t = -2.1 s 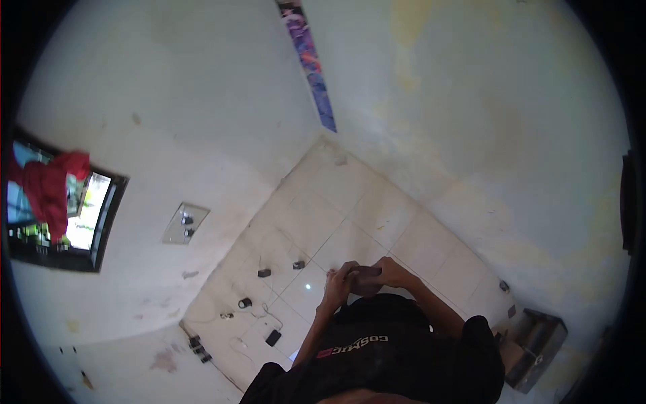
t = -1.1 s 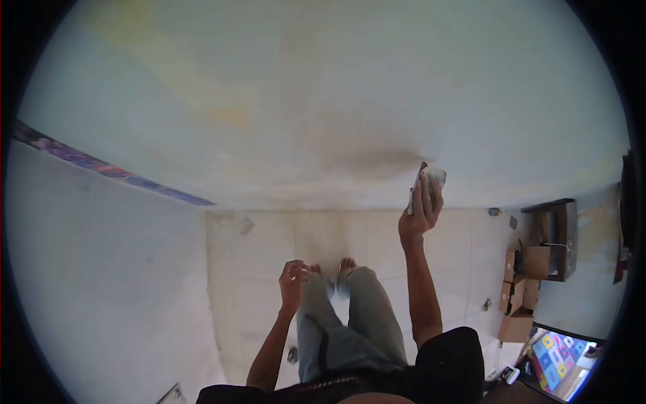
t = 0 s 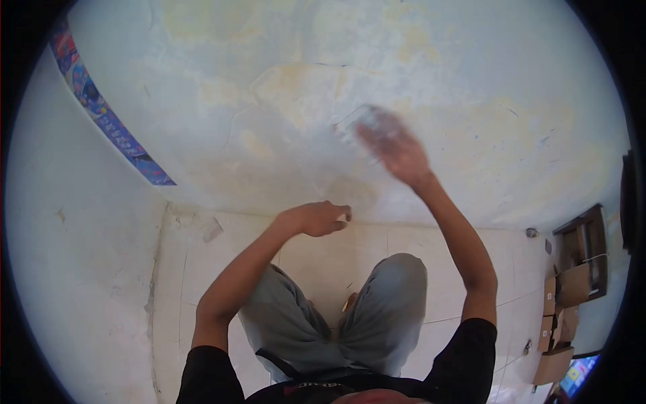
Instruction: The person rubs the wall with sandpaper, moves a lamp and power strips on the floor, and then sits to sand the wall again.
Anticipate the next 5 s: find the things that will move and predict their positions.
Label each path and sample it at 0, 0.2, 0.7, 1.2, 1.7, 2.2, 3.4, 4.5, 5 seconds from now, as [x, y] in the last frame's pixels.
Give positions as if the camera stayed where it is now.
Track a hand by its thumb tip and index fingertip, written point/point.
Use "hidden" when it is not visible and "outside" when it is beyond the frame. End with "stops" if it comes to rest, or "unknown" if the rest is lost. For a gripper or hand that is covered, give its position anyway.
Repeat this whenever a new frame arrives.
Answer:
folded sheet of sandpaper: [359, 127] [351, 163] [367, 179] [393, 204] [432, 247] [474, 209] [396, 184] [414, 171] [417, 165]
left hand: [343, 222]/[345, 216] [299, 226]/[300, 222] [196, 236]/[197, 234] [212, 266]/[210, 259] [219, 278]/[220, 273] [335, 261]/[339, 256] [338, 262]/[340, 257] [335, 263]/[337, 258] [331, 265]/[333, 259]
right hand: [388, 138]/[368, 121] [365, 172]/[349, 157] [271, 162]/[250, 158] [321, 189]/[291, 173] [433, 259]/[431, 233] [458, 218]/[475, 200] [380, 191]/[390, 176] [398, 176]/[409, 161] [398, 172]/[410, 158]

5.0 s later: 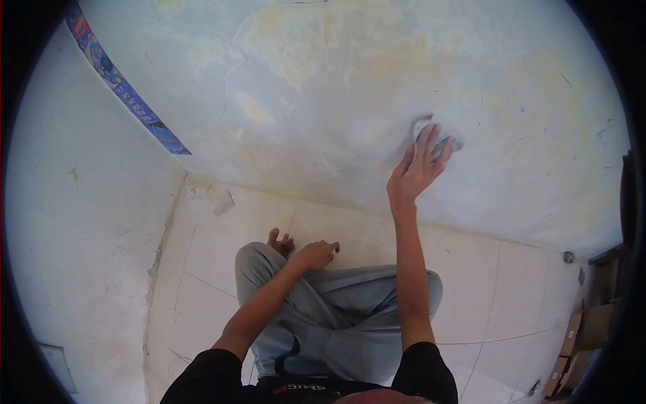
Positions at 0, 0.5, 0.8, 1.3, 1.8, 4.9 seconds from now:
folded sheet of sandpaper: [436, 137] [421, 160] [418, 163] [429, 144] [241, 202] [346, 340]
left hand: [332, 254]/[336, 247] [335, 253]/[339, 247] [335, 256]/[339, 250] [333, 251]/[339, 245] [243, 377]/[239, 370] outside
right hand: [411, 146]/[426, 127] [401, 161]/[416, 145] [400, 165]/[412, 148] [410, 146]/[430, 130] [243, 210]/[249, 189] [341, 373]/[372, 333]

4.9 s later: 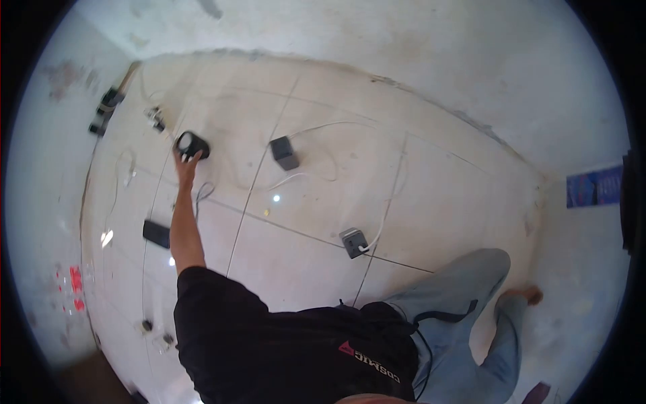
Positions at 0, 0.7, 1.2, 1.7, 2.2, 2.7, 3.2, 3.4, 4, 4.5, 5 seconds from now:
folded sheet of sandpaper: [537, 394] [531, 399] outside outside outside outside outside outside [531, 403] [535, 401] [549, 365]
left hand: [201, 150]/[181, 137] [202, 149]/[181, 137] [203, 148]/[181, 136] [203, 148]/[181, 135] [201, 144]/[179, 132] [202, 144]/[180, 133] [207, 145]/[180, 132] [207, 147]/[179, 134] [192, 138]/[174, 145] [466, 193]/[460, 173] [449, 246]/[449, 243]
right hand: [542, 402]/[538, 400] outside/[537, 401] outside outside outside outside outside outside outside outside/[534, 401] [547, 357]/[553, 360]

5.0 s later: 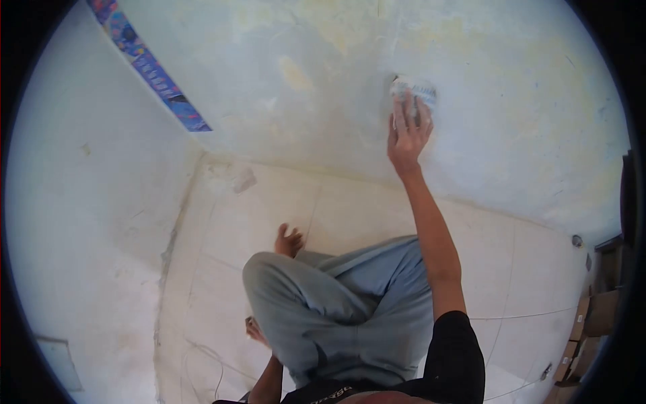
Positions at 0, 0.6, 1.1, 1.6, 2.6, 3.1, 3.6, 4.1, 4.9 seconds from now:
folded sheet of sandpaper: [413, 98] [408, 95] [415, 100] [414, 93] [402, 124] [409, 127] [406, 110] [404, 86] [403, 87]
left hand: [263, 307]/[261, 305] [252, 308]/[246, 304] [229, 274]/[220, 270] [346, 186]/[351, 181] [352, 204]/[357, 199] [378, 206]/[380, 200] stops
right hand: [396, 112]/[400, 95] [396, 116]/[395, 92] [397, 111]/[403, 88] [395, 101]/[402, 81] [394, 131]/[394, 111] [400, 134]/[399, 113] [395, 120]/[396, 99] [392, 98]/[394, 74] [397, 102]/[393, 77]

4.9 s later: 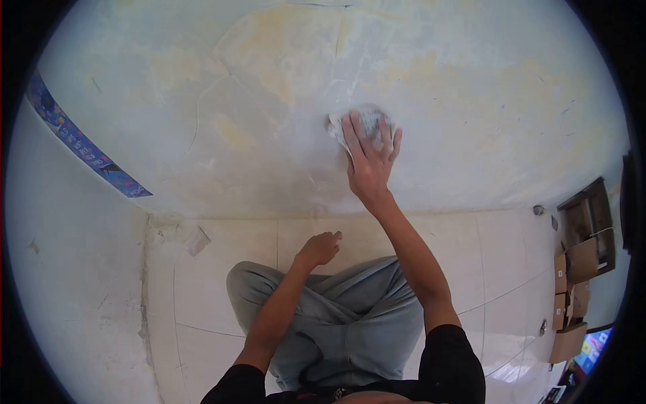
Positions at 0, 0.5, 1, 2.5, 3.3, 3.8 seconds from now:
folded sheet of sandpaper: [359, 127] [359, 127] [362, 141] [362, 150] [363, 154] [364, 133]
right hand: [353, 144]/[347, 119] [349, 145]/[345, 120] [349, 154]/[349, 131] [350, 161]/[350, 140] [352, 164]/[355, 143] [353, 147]/[356, 121]

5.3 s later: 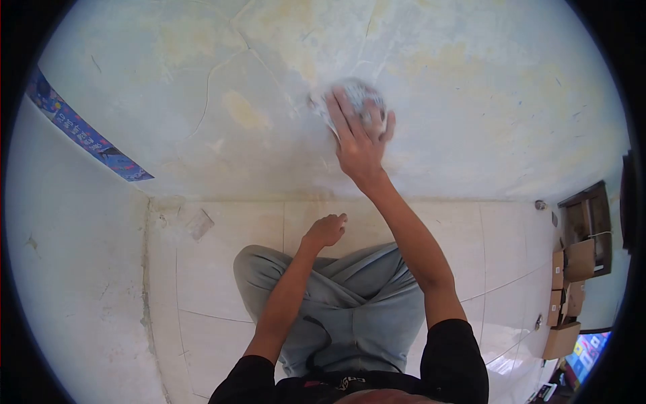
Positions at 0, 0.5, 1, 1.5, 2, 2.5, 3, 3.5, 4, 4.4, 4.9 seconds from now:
folded sheet of sandpaper: [348, 105] [346, 110] [350, 118] [337, 100] [359, 123] [355, 124] [363, 122] [402, 138] [405, 137] [416, 132] [434, 127]
right hand: [342, 126]/[335, 102] [343, 129]/[334, 106] [349, 132]/[338, 109] [332, 118]/[318, 94] [348, 137]/[347, 115] [341, 139]/[344, 115] [346, 138]/[352, 112] [385, 143]/[407, 122] [387, 145]/[404, 125] [397, 141]/[415, 117] [417, 134]/[436, 113]

